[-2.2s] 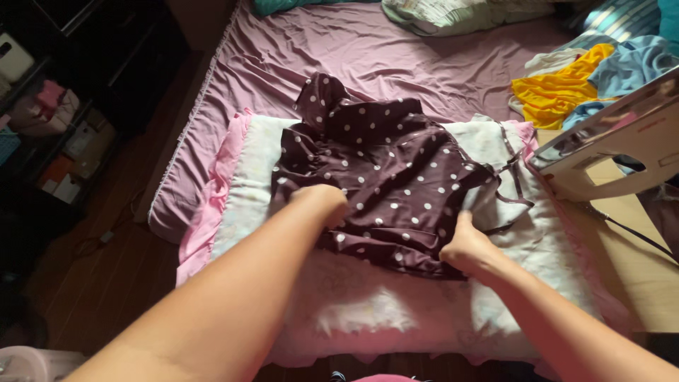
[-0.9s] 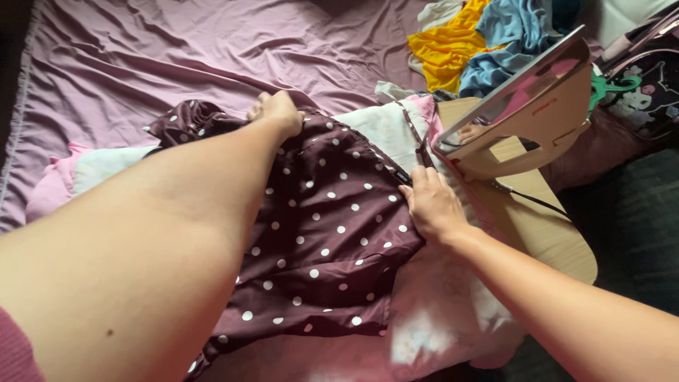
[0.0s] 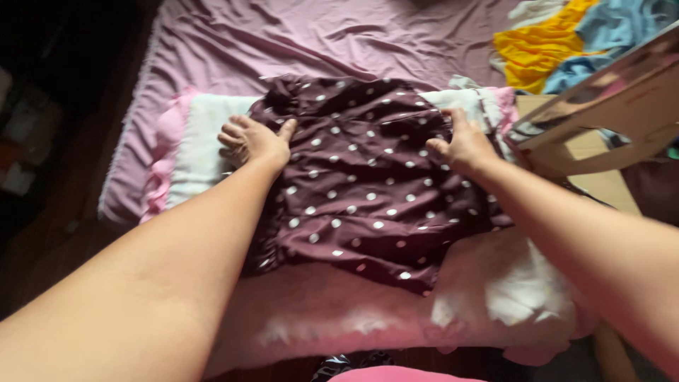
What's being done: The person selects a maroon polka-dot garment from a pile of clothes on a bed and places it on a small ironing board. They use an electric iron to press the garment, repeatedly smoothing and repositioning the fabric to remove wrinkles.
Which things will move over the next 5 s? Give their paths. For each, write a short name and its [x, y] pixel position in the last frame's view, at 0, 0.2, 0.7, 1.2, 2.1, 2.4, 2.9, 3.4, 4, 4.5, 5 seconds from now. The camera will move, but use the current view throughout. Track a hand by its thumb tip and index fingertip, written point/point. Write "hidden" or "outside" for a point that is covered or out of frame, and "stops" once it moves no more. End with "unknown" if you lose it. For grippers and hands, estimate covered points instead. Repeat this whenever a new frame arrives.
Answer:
maroon polka-dot top: [361, 180] [363, 179] [359, 178] [367, 194] [355, 197] [346, 202] [348, 202] [356, 203] [352, 197] stops
white electric iron: [605, 117] [605, 117] [605, 117] [605, 117] [543, 61] [426, 108] [407, 124] [376, 125] [429, 125] [399, 133] [394, 133]
left hand: [293, 126]/[230, 118] [295, 143]/[266, 146] [291, 143]/[271, 148] [289, 170]/[269, 170] [295, 110]/[299, 101] [299, 90]/[292, 90] [280, 100]/[276, 110] [257, 133]/[257, 140] [255, 141]/[254, 141] [260, 133]/[257, 139] [250, 136]/[249, 139]
right hand: [429, 143]/[446, 111] [441, 140]/[426, 118] [437, 134]/[464, 116] [461, 164]/[477, 164] [569, 62]/[567, 66] [422, 83]/[425, 80] [381, 110]/[392, 106] [348, 111]/[362, 102] [404, 99]/[429, 105] [378, 128]/[385, 118] [367, 116]/[387, 118]

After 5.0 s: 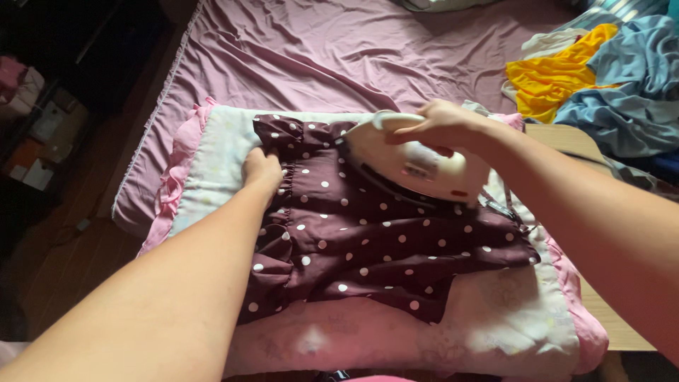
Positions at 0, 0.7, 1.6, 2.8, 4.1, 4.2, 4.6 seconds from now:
white electric iron: [416, 161] [383, 165] [418, 160] [439, 150] [406, 146] [403, 144] [421, 150]
left hand: [273, 154]/[271, 156] [275, 154]/[271, 154] [268, 139]/[251, 143] [326, 144]/[319, 133] [312, 133]/[311, 144] [307, 123]/[308, 137] [303, 140]/[306, 152]
right hand: [391, 143]/[410, 146] [354, 152]/[370, 147] [395, 136]/[418, 142] [416, 122]/[438, 134] [380, 131]/[400, 138] [375, 128]/[405, 133] [394, 129]/[428, 137]

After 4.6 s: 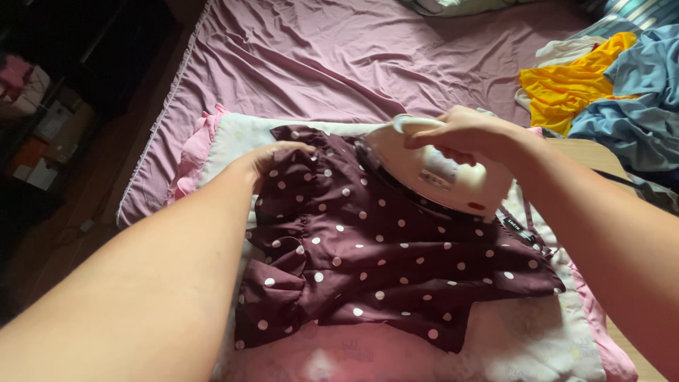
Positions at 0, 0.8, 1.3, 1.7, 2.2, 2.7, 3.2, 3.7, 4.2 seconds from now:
maroon polka-dot top: [377, 246] [379, 241] [379, 238] [382, 242] [377, 240] [385, 234] [380, 233] [378, 228] [375, 234]
white electric iron: [437, 170] [372, 157] [348, 150] [335, 148] [333, 150] [347, 146] [450, 173] [463, 204] [391, 196]
left hand: [311, 154]/[313, 165] [270, 161]/[270, 166] [262, 158]/[265, 167] [259, 157]/[264, 168] [259, 158]/[264, 169] [260, 157]/[264, 166] [262, 156]/[265, 163] [255, 133]/[281, 143] [267, 179]/[265, 188]
right hand: [408, 147]/[444, 156] [343, 145]/[361, 144] [318, 137]/[336, 135] [302, 129]/[323, 128] [302, 138]/[318, 133] [318, 128]/[348, 129] [425, 143]/[462, 155] [439, 188]/[455, 193] [360, 181]/[384, 183]

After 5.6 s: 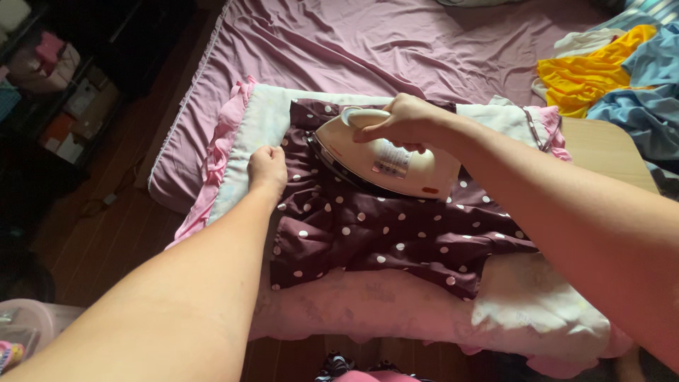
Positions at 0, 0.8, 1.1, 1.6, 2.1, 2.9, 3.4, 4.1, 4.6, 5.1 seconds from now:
maroon polka-dot top: [393, 207] [395, 200] [396, 206] [396, 206] [397, 200] [446, 164] stops
white electric iron: [387, 157] [465, 162] [407, 156] [392, 147] [484, 147] [594, 132] outside outside outside [654, 131]
left hand: [279, 147]/[279, 159] [278, 149]/[279, 158] [278, 150]/[279, 159] [277, 153]/[276, 160] [274, 152]/[274, 158] [515, 108]/[508, 99] [624, 122]/[583, 90] [600, 158]/[585, 130] [562, 238]/[564, 187] [570, 206]/[564, 165]
right hand: [358, 142]/[381, 144] [442, 145]/[457, 149] [381, 144]/[394, 144] [363, 128]/[386, 130] [462, 117]/[493, 129] [606, 128]/[597, 124] outside outside outside [637, 162]/[617, 161]

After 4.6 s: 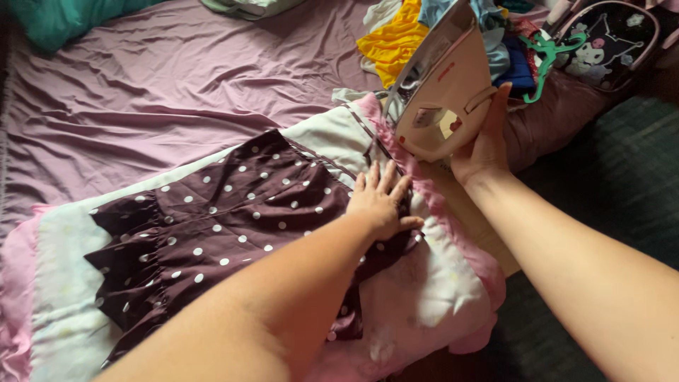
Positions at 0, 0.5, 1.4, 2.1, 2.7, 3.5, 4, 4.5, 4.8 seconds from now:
maroon polka-dot top: [249, 228] [249, 228] [245, 276] [230, 285] [54, 312] [137, 251] [107, 259] [113, 272] [78, 291]
white electric iron: [440, 90] [354, 169] stops
left hand: [422, 224]/[408, 173] [415, 193]/[399, 153] [244, 217]/[228, 211] [241, 165]/[240, 182] outside [97, 222]/[122, 229] [174, 225]/[166, 210] [234, 237]/[243, 259] [214, 301]/[197, 283]
right hand: [509, 93]/[473, 89] [459, 121]/[446, 125] [299, 186]/[335, 158] [262, 182]/[255, 175] [277, 139]/[262, 138] [286, 172]/[270, 159] [278, 226]/[280, 201] [306, 245]/[313, 227] outside/[270, 365]

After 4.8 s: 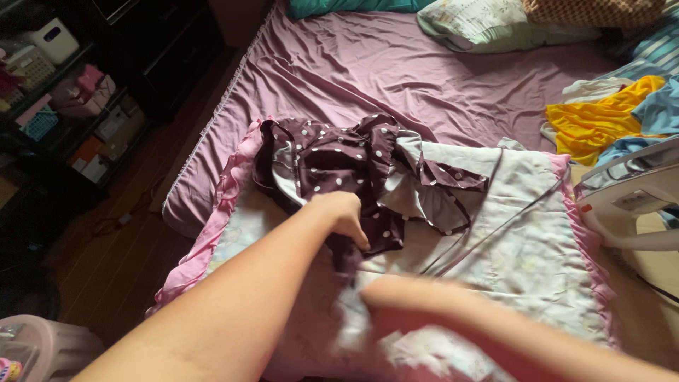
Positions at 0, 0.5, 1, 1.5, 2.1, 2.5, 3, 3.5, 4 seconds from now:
maroon polka-dot top: [355, 180] [344, 184] [352, 174] [390, 178] [390, 181] [402, 192] [398, 204] [406, 211] [397, 206]
left hand: [361, 250]/[347, 229] [328, 238]/[316, 214] [380, 250]/[384, 195] [340, 203]/[339, 184] [391, 222]/[390, 190] [411, 237]/[402, 235] [399, 222]/[365, 220] [316, 182]/[306, 178] [480, 283]/[484, 245]
right hand: [381, 336]/[389, 327] [382, 206]/[395, 164] [453, 167]/[445, 164] [470, 179]/[461, 183] [490, 176]/[501, 168] [541, 220]/[549, 216] [461, 151]/[483, 170] [496, 185]/[510, 188] [504, 207]/[519, 209]

